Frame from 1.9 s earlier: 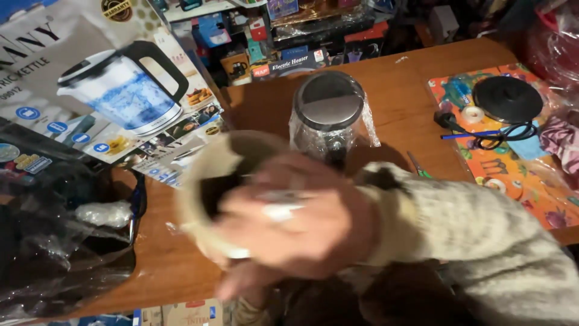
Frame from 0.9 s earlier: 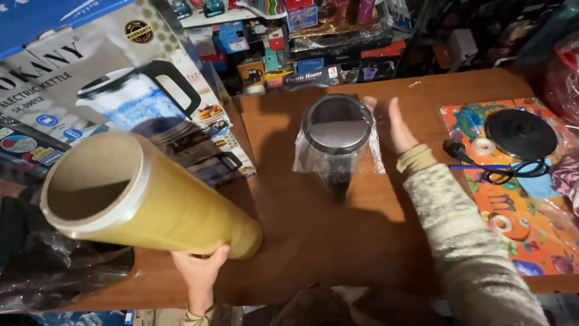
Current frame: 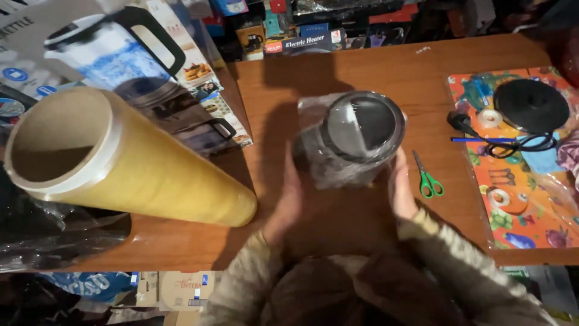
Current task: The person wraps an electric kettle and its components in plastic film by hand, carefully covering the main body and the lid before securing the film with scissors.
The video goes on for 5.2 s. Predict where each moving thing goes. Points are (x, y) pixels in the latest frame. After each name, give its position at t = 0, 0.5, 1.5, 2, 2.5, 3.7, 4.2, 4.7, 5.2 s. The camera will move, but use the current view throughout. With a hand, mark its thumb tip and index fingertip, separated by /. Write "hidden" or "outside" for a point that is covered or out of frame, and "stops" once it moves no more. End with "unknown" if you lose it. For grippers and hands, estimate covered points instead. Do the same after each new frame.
glass electric kettle with black hinged lid: (348, 143) (339, 160) (315, 168) (328, 164) (334, 155) (330, 148) (334, 151) (336, 155) (343, 161)
sheet of clear plastic film: (353, 134) (341, 145) (314, 154) (326, 151) (334, 144) (329, 138) (333, 142) (335, 146) (345, 154)
left hand: (313, 186)/(288, 145) (267, 109)/(322, 101) (334, 199)/(315, 138) (315, 190)/(320, 144) (314, 188)/(317, 138) (318, 110)/(307, 86) (310, 119)/(311, 112) (309, 122)/(310, 116) (306, 124)/(306, 119)
right hand: (408, 166)/(388, 138) (359, 248)/(349, 234) (345, 186)/(340, 162) (354, 193)/(360, 151) (377, 113)/(379, 84) (360, 115)/(350, 108) (363, 121)/(353, 113) (368, 126)/(362, 120) (378, 131)/(373, 126)

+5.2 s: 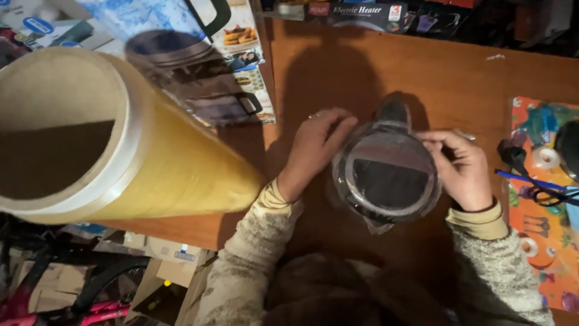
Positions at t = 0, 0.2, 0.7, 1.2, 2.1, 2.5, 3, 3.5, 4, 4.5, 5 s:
glass electric kettle with black hinged lid: (384, 174) (380, 182) (379, 181) (381, 188) (383, 167) stops
sheet of clear plastic film: (387, 167) (384, 175) (383, 172) (393, 170) (425, 112) (421, 106) (421, 104) (413, 104) stops
left hand: (351, 124)/(351, 117) (330, 144)/(328, 124) (346, 217)/(357, 178) (362, 200)/(379, 147) (400, 117)/(385, 93) (403, 109)/(386, 86) (404, 110)/(378, 88) (401, 149)/(373, 78) (398, 133)/(372, 83) (393, 132)/(367, 83) (393, 132)/(369, 81)
right hand: (428, 145)/(423, 137) (466, 156)/(474, 144) (383, 226)/(393, 200) (402, 214)/(417, 187) (445, 150)/(449, 145) (417, 144)/(429, 153) (391, 140)/(412, 148) (381, 164)/(383, 149) (418, 184)/(421, 174) (418, 132)/(443, 99) (404, 128)/(445, 108)

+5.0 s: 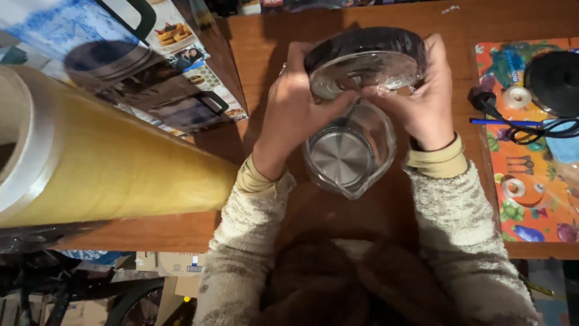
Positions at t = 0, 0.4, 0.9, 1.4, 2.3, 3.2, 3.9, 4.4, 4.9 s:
sheet of clear plastic film: (366, 68) (366, 62) (365, 60) (365, 61) (367, 59) (365, 58) (369, 63) (363, 65) (342, 71)
left hand: (354, 96)/(317, 48) (360, 90)/(310, 37) (360, 89)/(309, 38) (358, 89)/(311, 41) (359, 92)/(309, 41) (356, 92)/(310, 42) (351, 105)/(298, 44) (313, 103)/(302, 92) (293, 109)/(280, 98)
right hand: (365, 90)/(401, 60) (361, 94)/(398, 49) (395, 74)/(401, 77) (371, 89)/(382, 85) (380, 73)/(408, 21) (381, 91)/outside (393, 69)/(407, 47) (402, 63)/(431, 29) (399, 60)/(420, 47)

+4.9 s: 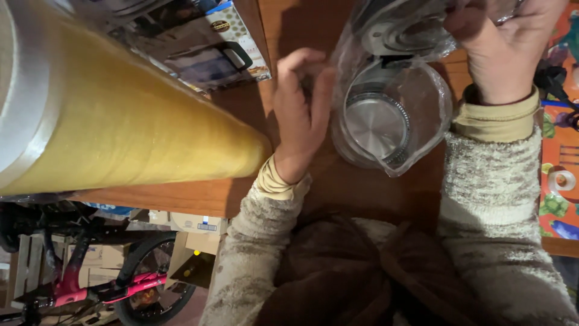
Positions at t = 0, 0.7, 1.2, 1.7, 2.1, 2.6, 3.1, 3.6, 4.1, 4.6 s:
glass electric kettle with black hinged lid: (394, 98) (400, 100) (395, 98) (394, 98) (404, 99) (407, 102) (410, 104) (409, 106) (401, 106) (390, 102)
sheet of clear plastic film: (389, 29) (391, 42) (388, 28) (415, 19) (419, 24) (418, 18) (425, 14) (421, 17) (419, 22) (416, 31)
left hand: (328, 71)/(314, 57) (387, 125)/(368, 122) (383, 132)/(341, 117) (354, 54)/(352, 37) (431, 73)/(423, 64) (461, 60)/(453, 43) (464, 60)/(462, 36) (442, 67)/(459, 35) (419, 86)/(436, 41) (371, 83)/(349, 47)
right hand: (459, 20)/(488, 6) (448, 21)/outside (443, 21)/outside (440, 24)/outside (439, 19)/outside (443, 15)/outside (437, 34)/outside (457, 79)/outside (446, 35)/outside (461, 29)/outside

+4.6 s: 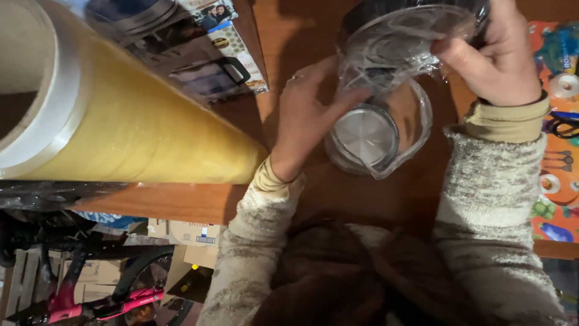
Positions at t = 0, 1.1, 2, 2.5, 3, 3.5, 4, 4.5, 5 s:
sheet of clear plastic film: (400, 43) (408, 37) (413, 31) (416, 30) (414, 29) (416, 28) (414, 24) (397, 28) (390, 29)
left hand: (361, 92)/(339, 59) (380, 78)/(386, 60) (380, 60)/outside (384, 59)/outside (383, 57)/outside (387, 60)/outside (386, 57)/outside (385, 60)/outside (387, 59)/outside
right hand: (441, 41)/(453, 5) (430, 39)/outside (439, 75)/(451, 11) (415, 73)/(415, 71) (403, 100)/(403, 87) (452, 64)/outside (417, 45)/outside (422, 24)/outside (416, 22)/(415, 7)

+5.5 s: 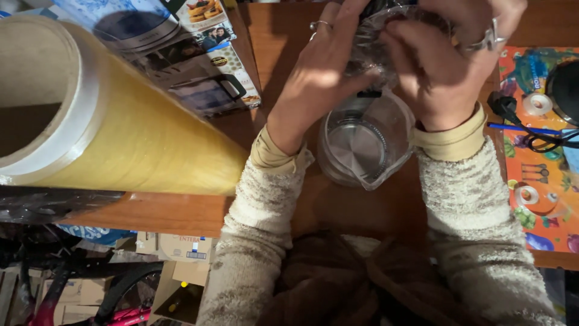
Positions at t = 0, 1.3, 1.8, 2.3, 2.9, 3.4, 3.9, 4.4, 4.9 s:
sheet of clear plastic film: (378, 43) (370, 43) (387, 46) (393, 43) (400, 39) (399, 38) (399, 38) (400, 38) (408, 38)
left hand: (375, 76)/(356, 1) (372, 79)/(360, 2) (380, 77)/outside (380, 78)/outside (379, 76)/outside (376, 76)/outside (383, 76)/outside (383, 77)/outside (402, 35)/outside
right hand: (392, 44)/(401, 33) (409, 45)/(397, 19) (406, 16)/(425, 2) (426, 24)/(437, 14) (398, 58)/outside (382, 75)/(437, 2) (386, 73)/(435, 4) (394, 61)/(431, 8) (391, 63)/(430, 5)

